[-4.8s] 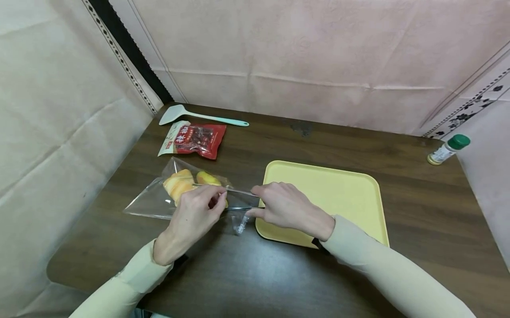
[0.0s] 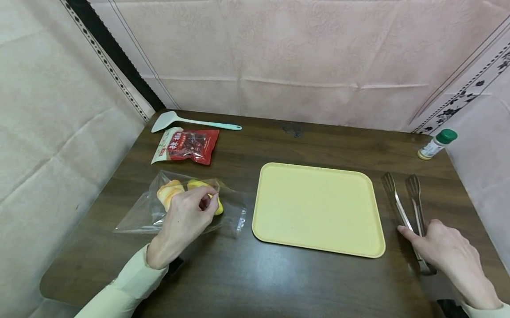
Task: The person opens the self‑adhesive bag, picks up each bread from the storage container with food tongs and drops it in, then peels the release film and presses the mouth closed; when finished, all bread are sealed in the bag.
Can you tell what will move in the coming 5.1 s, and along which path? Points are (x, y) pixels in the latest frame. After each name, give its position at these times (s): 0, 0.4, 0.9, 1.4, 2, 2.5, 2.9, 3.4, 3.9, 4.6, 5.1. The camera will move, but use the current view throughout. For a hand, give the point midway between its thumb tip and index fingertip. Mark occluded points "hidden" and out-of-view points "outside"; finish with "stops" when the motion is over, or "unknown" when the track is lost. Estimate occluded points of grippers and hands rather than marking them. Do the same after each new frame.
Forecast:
clear self-adhesive plastic bag: (182, 205) (182, 205) (182, 206) (182, 206) (182, 204) (183, 204) (185, 206) (187, 205) (189, 206) (190, 202) (200, 187)
golden striped croissant bread: (170, 193) (170, 193) (170, 193) (170, 193) (170, 193) (170, 193) (170, 193) (170, 193) (170, 193) (181, 205) (198, 202)
left hand: (214, 198) (214, 199) (215, 200) (216, 199) (216, 196) (218, 198) (217, 172) (234, 183) (232, 195) (207, 165) (167, 142)
right hand: (413, 233) (415, 228) (349, 209) (244, 228) (211, 228) (212, 230) (211, 234) (211, 233) (210, 234) (219, 227) (238, 189)

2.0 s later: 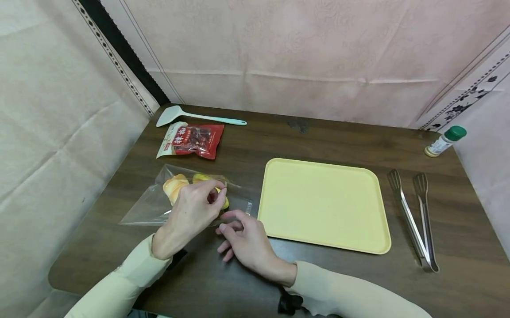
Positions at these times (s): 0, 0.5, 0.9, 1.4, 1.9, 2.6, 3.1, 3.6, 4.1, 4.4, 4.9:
clear self-adhesive plastic bag: (188, 199) (189, 199) (191, 200) (193, 200) (194, 201) (196, 197) (206, 182) (208, 172) (214, 173) (215, 173) (221, 175)
golden striped croissant bread: (175, 187) (175, 187) (175, 187) (175, 187) (175, 187) (187, 200) (204, 197) (214, 186) (225, 184) (226, 183) (230, 188)
left hand: (222, 191) (224, 193) (224, 167) (239, 178) (238, 190) (213, 161) (173, 137) (159, 142) (164, 140) (167, 140) (177, 145)
right hand: (217, 223) (218, 225) (216, 229) (216, 228) (215, 229) (225, 222) (245, 184) (254, 149) (258, 152) (259, 156) (266, 153)

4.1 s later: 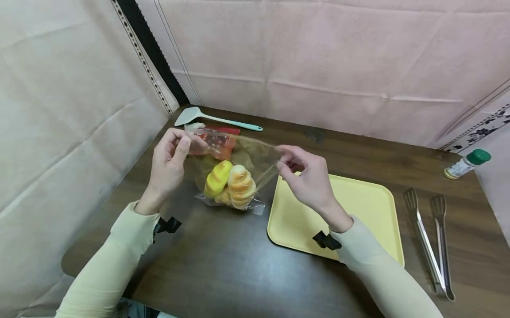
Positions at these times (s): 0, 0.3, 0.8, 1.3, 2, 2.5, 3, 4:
golden striped croissant bread: (241, 186) (244, 186) (251, 189) (245, 185) (241, 188) (230, 182) (227, 184) (238, 187)
left hand: (187, 138) (190, 139) (199, 144) (206, 140) (219, 144) stops
right hand: (276, 158) (277, 162) (283, 159) (294, 149) (219, 142) (225, 142) (227, 143) (235, 143)

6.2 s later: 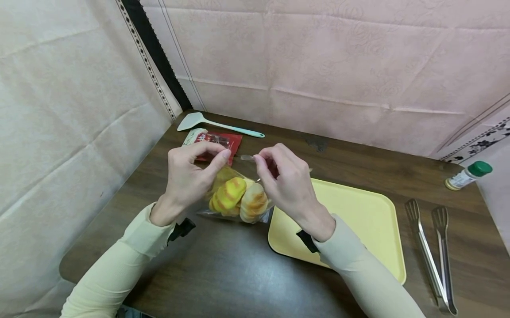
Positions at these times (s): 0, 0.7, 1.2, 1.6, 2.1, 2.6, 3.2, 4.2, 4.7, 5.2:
thin clear release film strip: (248, 157) (266, 157) (277, 159) (290, 161) (304, 163) (318, 167) (330, 173) (352, 183) (348, 220) (366, 219)
left hand: (226, 154) (223, 151) (220, 149) (220, 149) (219, 146) (219, 145) (219, 144) (215, 142) stops
right hand: (256, 160) (279, 161) (295, 162) (308, 164) (330, 167) (348, 173) (364, 183) (399, 197) (384, 211) (342, 198)

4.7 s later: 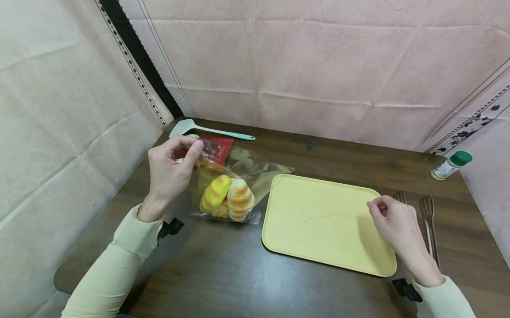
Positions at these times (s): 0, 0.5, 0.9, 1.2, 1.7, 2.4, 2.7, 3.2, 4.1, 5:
thin clear release film strip: (336, 215) (351, 211) stops
left hand: (199, 144) (200, 144) (201, 146) (201, 148) (203, 155) (200, 158) (196, 160) (193, 160) (216, 169) (216, 170)
right hand: (371, 205) (329, 193) (283, 180) (278, 178) (280, 173) (281, 172) (280, 175) (280, 178) (219, 176) (232, 182)

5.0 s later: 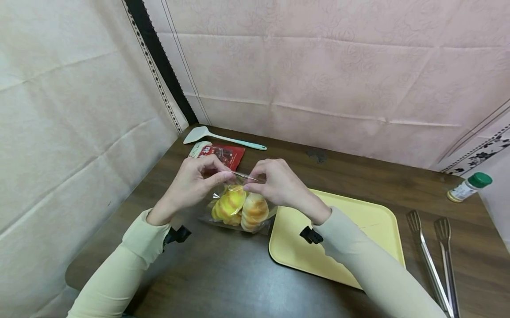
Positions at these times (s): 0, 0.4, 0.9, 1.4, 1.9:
left hand: (229, 176) (229, 176) (227, 175) (223, 172) (220, 168)
right hand: (243, 189) (255, 190) (266, 193) (277, 195) (283, 196)

